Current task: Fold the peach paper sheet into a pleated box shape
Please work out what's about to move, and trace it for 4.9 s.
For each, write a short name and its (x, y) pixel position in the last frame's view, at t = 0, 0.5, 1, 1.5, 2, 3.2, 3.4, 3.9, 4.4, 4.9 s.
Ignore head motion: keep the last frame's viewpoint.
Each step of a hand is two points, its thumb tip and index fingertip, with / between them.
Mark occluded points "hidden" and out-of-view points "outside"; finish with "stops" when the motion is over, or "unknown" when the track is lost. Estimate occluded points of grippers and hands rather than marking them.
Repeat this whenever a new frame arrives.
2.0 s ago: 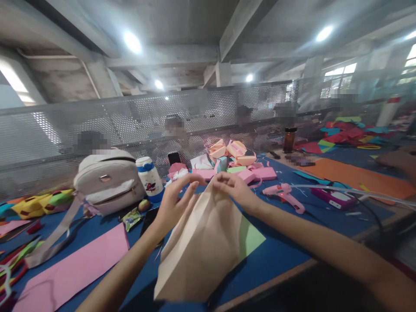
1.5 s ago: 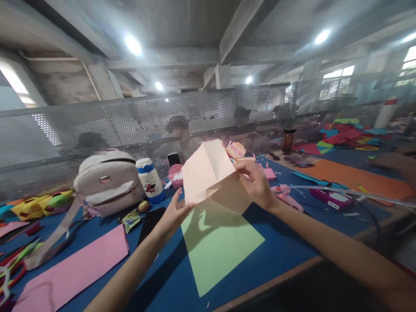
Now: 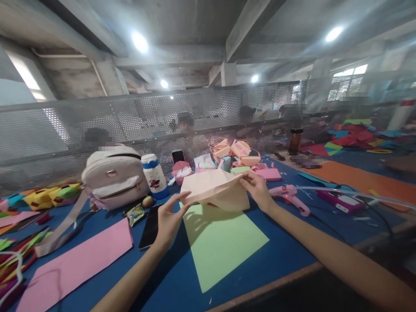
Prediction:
peach paper sheet: (216, 190) (213, 183) (213, 203) (206, 214) (201, 208) (206, 206) (205, 204) (213, 203) (215, 195) (218, 193)
left hand: (192, 201)/(189, 194) (192, 201)/(188, 189) (203, 208)/(196, 190) (206, 197)/(203, 180) (208, 175)/(203, 181) (219, 157)/(217, 166) (206, 158)/(210, 157) (212, 213)/(209, 190) (207, 208)/(208, 191) (206, 206)/(209, 196)
right hand: (238, 179)/(239, 180) (238, 183)/(238, 185) (229, 202)/(230, 206) (225, 216)/(229, 219) (223, 217)/(225, 220) (211, 211)/(214, 209) (215, 203)/(217, 203) (221, 194)/(224, 195) (226, 191)/(228, 192) (228, 190)/(230, 190)

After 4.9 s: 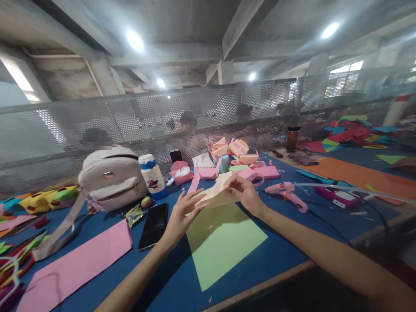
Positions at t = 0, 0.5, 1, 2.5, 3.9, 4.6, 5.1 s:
peach paper sheet: (216, 192) (216, 191) (214, 192) (209, 202) (207, 194) (207, 195) (211, 198)
left hand: (205, 206)/(208, 195) (201, 205)/(204, 198) (196, 202)/(200, 198) (202, 208)/(207, 212) (212, 217)/(212, 219) (209, 213)/(209, 217) (211, 213)/(207, 215)
right hand: (226, 189)/(228, 188) (227, 188)/(228, 188) (226, 190)/(227, 190) (213, 227)/(212, 229) (213, 214)/(214, 214) stops

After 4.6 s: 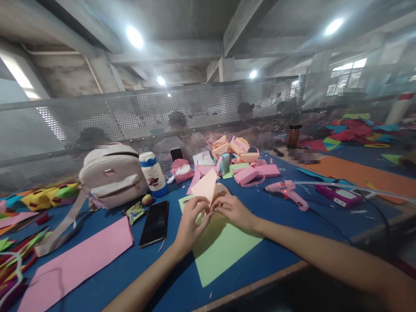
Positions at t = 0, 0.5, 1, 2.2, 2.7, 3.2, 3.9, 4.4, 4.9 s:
peach paper sheet: (208, 192) (212, 196) (213, 194) (215, 188) (215, 198) (217, 201) (217, 210) (217, 212) (222, 213)
left hand: (210, 211)/(210, 215) (211, 211)/(208, 212) (212, 214)/(210, 219) (210, 209)/(212, 214) (208, 207)/(215, 198) (210, 208)/(219, 201) (211, 210)/(219, 209) (210, 210)/(219, 209) (210, 214)/(215, 196)
right hand: (212, 208)/(211, 212) (212, 211)/(213, 212) (212, 212)/(213, 214) (215, 206)/(208, 206) (217, 197)/(217, 200) (216, 199)/(215, 203) (215, 206)/(213, 210) (212, 211)/(211, 211) (216, 199)/(219, 203)

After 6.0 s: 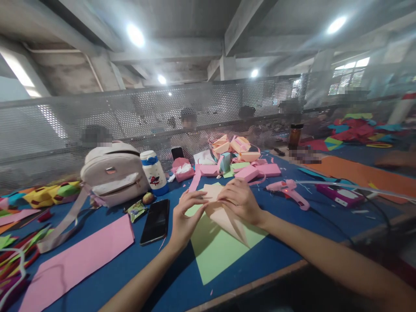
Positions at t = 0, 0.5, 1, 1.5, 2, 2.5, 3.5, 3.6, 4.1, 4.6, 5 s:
peach paper sheet: (223, 212) (219, 208) (226, 211) (220, 202) (219, 204) (217, 216) (215, 204) (212, 201) (213, 201) (211, 209) (214, 214)
left hand: (207, 203)/(208, 204) (212, 210)/(215, 211) (211, 205)/(217, 202) (199, 194)/(195, 188) (191, 192)/(185, 192) (206, 205)/(205, 196) (201, 202)/(199, 196) (199, 201)/(196, 198) (203, 206)/(201, 202) (184, 187)/(173, 172) (202, 202)/(201, 183)
right hand: (218, 199)/(217, 200) (214, 205)/(214, 207) (218, 200)/(217, 202) (230, 179)/(231, 179) (233, 174)/(234, 175) (229, 180)/(230, 179) (228, 180)/(229, 180) (228, 179)/(229, 179) (226, 181)/(228, 182) (229, 181)/(230, 179) (225, 186)/(228, 184)

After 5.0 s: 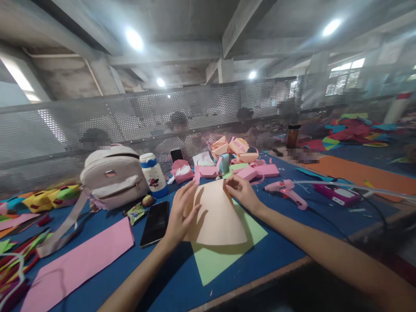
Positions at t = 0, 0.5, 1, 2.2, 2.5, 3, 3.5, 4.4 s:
peach paper sheet: (213, 215) (209, 187) (207, 190) (212, 203) (212, 206) (212, 206) (212, 207) (211, 212)
left hand: (201, 203)/(200, 185) (191, 199)/(194, 199) (219, 223)/(218, 201) (234, 252)/(234, 236) (223, 233)/(229, 231) (223, 227)/(229, 220) (222, 229)/(230, 225) (224, 231)/(233, 227)
right hand: (223, 188)/(227, 185) (226, 185)/(226, 184) (223, 187)/(223, 186) (237, 205)/(237, 207) (234, 217)/(231, 218) (233, 207)/(230, 211) (238, 213)/(235, 216) (236, 218)/(236, 224)

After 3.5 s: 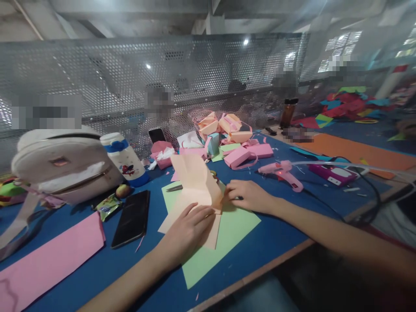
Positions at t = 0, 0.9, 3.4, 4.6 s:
left hand: (209, 223)/(219, 217) (212, 226)/(222, 219) (200, 222)/(213, 216) (199, 251)/(223, 248)
right hand: (228, 201)/(224, 205) (225, 208)/(225, 213) (226, 212)/(224, 217) (227, 212)/(229, 217)

